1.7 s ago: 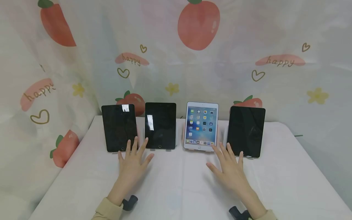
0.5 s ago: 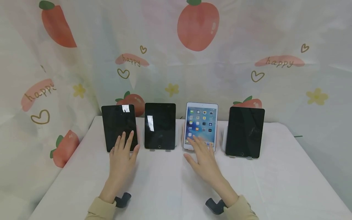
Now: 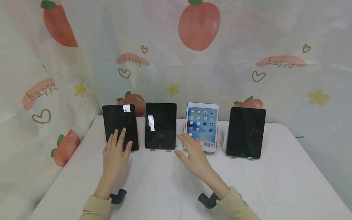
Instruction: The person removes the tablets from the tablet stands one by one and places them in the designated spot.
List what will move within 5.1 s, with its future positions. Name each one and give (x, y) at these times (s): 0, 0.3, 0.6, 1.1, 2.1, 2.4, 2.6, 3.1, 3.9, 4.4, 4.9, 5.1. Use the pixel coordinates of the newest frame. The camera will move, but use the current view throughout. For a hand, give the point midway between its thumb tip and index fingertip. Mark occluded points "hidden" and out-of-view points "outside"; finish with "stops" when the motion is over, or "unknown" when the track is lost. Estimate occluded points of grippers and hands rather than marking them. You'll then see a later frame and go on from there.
left hand: (134, 136) (126, 132) (117, 129) (110, 127) (104, 122) (105, 119) (106, 116) (107, 114) stops
right hand: (182, 142) (176, 138) (171, 134) (163, 128) (149, 119) (147, 114) (145, 113) (142, 110) stops

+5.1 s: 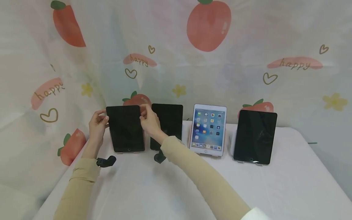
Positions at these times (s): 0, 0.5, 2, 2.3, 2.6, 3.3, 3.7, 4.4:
black tablet: (125, 128) (122, 129) (116, 153) (116, 158) (115, 163) (114, 172) (114, 176) (113, 180)
left hand: (115, 113) (111, 113) (106, 132) (107, 136) (108, 140) (109, 148) (110, 152) (110, 155)
right hand: (146, 112) (145, 113) (141, 133) (142, 137) (141, 142) (141, 150) (142, 154) (143, 160)

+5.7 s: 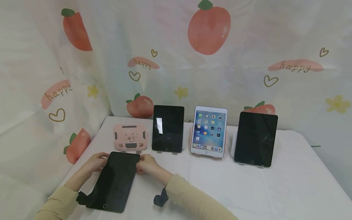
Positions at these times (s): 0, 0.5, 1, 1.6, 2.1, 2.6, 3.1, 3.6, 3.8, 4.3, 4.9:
black tablet: (115, 180) (115, 181) (115, 182) (124, 187) stops
left hand: (115, 158) (114, 159) (115, 159) (114, 157) (123, 155) (134, 150) (142, 142) (148, 137) (151, 134) (153, 127) (157, 121)
right hand: (145, 162) (146, 162) (145, 163) (146, 162) (151, 161) (159, 156) (172, 147) (184, 141) (187, 138) (192, 132) (193, 125)

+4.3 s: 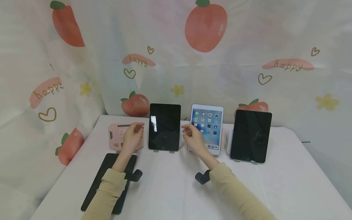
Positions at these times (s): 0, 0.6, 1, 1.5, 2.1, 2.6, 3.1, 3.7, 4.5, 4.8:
black tablet: (164, 127) (164, 127) (164, 127) (164, 127) (165, 127) (164, 128) (165, 128) (164, 128) (162, 130) (161, 134)
left hand: (150, 126) (153, 120) (153, 116) (153, 110) (156, 109) (156, 109) (156, 109) (156, 110) (152, 112) (150, 116)
right hand: (189, 130) (189, 123) (189, 117) (188, 111) (187, 110) (187, 110) (187, 111) (187, 112) (186, 114) (185, 117)

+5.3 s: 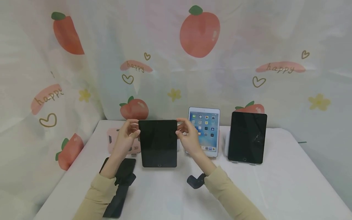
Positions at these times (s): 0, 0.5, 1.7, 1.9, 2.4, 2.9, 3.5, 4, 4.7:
black tablet: (158, 143) (157, 154) (157, 173) (156, 175) (156, 177) (156, 181) stops
left hand: (146, 126) (144, 136) (146, 150) (146, 151) (148, 152) (149, 155) (149, 158) stops
right hand: (182, 126) (181, 135) (182, 152) (182, 153) (182, 154) (182, 157) (182, 160) stops

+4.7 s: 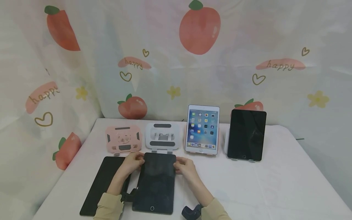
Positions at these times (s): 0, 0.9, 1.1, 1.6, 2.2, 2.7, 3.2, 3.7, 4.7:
left hand: (150, 158) (150, 158) (151, 158) (155, 156) (169, 157) (185, 151) (191, 140) (192, 132) (192, 116)
right hand: (182, 161) (182, 160) (182, 161) (187, 156) (201, 149) (210, 141) (216, 135) (221, 130) (226, 117)

